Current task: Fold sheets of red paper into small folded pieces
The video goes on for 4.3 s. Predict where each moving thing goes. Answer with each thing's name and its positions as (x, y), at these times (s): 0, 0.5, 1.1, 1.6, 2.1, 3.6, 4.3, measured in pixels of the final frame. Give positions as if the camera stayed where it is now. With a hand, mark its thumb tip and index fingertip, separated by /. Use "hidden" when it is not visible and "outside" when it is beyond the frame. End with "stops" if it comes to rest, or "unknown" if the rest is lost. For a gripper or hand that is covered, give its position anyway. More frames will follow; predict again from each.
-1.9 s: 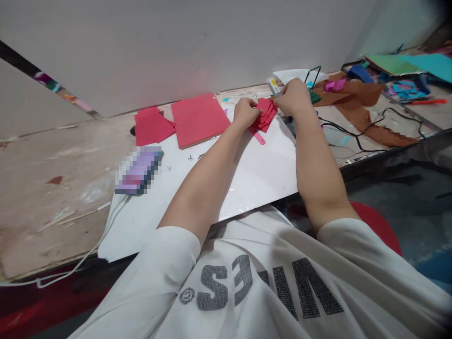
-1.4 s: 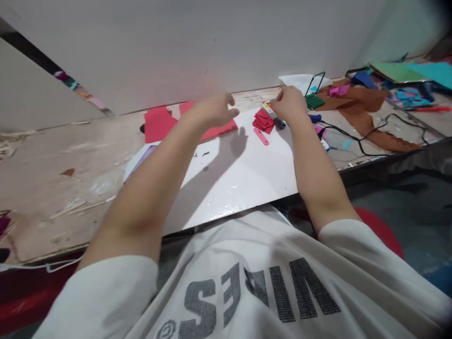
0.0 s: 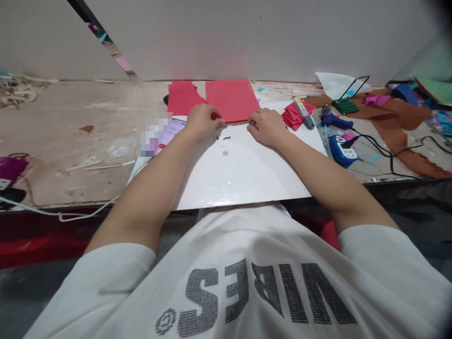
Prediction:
red paper sheet: (232, 100) (232, 100) (232, 101) (236, 119) (251, 176) (280, 144) (242, 152)
left hand: (224, 121)/(220, 120) (220, 119)/(224, 122) (231, 117)/(233, 123) (229, 126)/(225, 131) (237, 108)/(232, 117) (245, 130)/(247, 119) (219, 132)/(217, 125)
right hand: (249, 126)/(248, 125) (248, 122)/(248, 120) (249, 122)/(247, 120) (246, 131)/(244, 131) (294, 185)/(289, 196) unknown

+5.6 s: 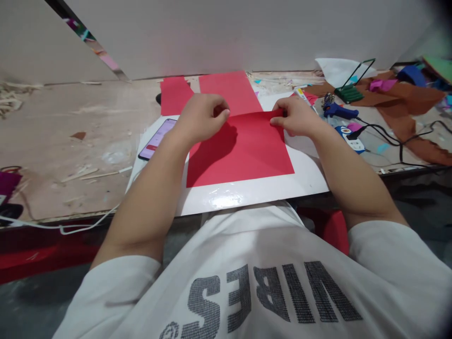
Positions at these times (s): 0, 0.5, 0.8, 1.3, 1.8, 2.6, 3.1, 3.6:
left hand: (233, 114)/(231, 116) (245, 148)/(246, 144) (240, 144)/(238, 147) (234, 125)/(226, 127) (241, 135)/(231, 130) (253, 132)/(249, 123) (252, 142)/(254, 132) (251, 142)/(255, 131)
right hand: (262, 123)/(272, 120) (265, 127)/(273, 122) (254, 143)/(263, 136) (259, 151)/(249, 121) (274, 148)/(270, 132) (257, 149)/(263, 131) (254, 150)/(259, 134) (257, 146)/(265, 134)

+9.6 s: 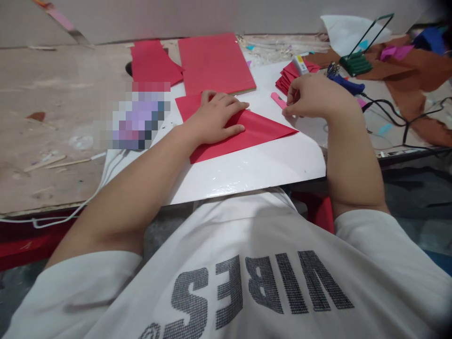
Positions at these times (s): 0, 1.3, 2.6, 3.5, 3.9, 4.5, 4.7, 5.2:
red paper sheet: (238, 133) (238, 133) (237, 134) (238, 134) (238, 136) (237, 140) (237, 143) (238, 144)
left hand: (244, 127)/(249, 108) (246, 129)/(252, 110) (244, 127)/(254, 109) (242, 125)/(251, 108) (242, 126)/(257, 115) (249, 131)/(262, 123) (250, 132)/(261, 126) (251, 132)/(262, 127)
right hand: (289, 117)/(292, 108) (275, 131)/(286, 128) (276, 135)/(288, 128) (272, 131)/(286, 129) (283, 129)/(288, 129) (285, 128)/(288, 129) (286, 128)/(289, 130) (298, 133)/(301, 134)

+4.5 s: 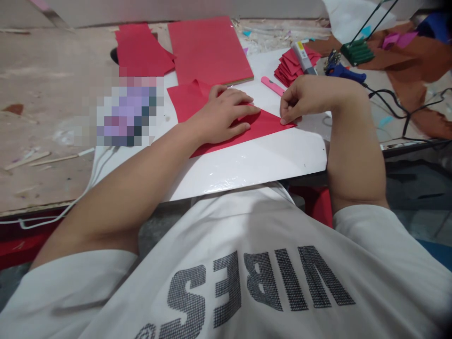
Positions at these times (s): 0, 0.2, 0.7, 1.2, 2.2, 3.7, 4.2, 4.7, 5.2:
red paper sheet: (234, 134) (234, 137) (235, 138) (238, 136) (236, 137) (232, 143) (235, 144) (239, 143) (237, 148)
left hand: (247, 124)/(260, 116) (248, 126)/(259, 119) (248, 125)/(260, 120) (249, 125)/(260, 121) (244, 132)/(243, 111) (237, 136)/(221, 102) (239, 136)/(230, 103) (236, 134)/(236, 112) (237, 129)/(237, 115)
right hand: (283, 121)/(287, 122) (285, 121)/(288, 123) (297, 127)/(300, 127) (280, 111)/(287, 108) (252, 128)/(254, 119) (246, 137)/(234, 120) (293, 158)/(278, 146) (305, 142)/(298, 143) (257, 141)/(267, 136)

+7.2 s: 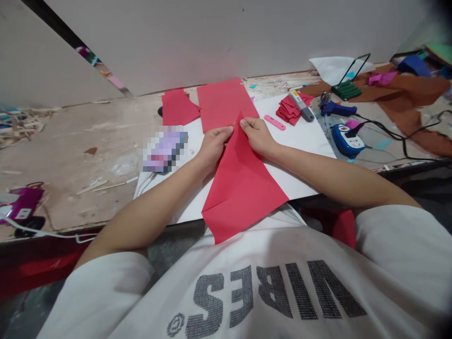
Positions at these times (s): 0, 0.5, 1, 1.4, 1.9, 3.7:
red paper sheet: (242, 184) (241, 182) (236, 130) (285, 127) (260, 180) (224, 151)
left hand: (238, 126)/(233, 138) (241, 136)/(229, 132) (178, 88)/(208, 115) (218, 127)/(212, 125) (217, 193)/(217, 197) (214, 152)/(219, 153)

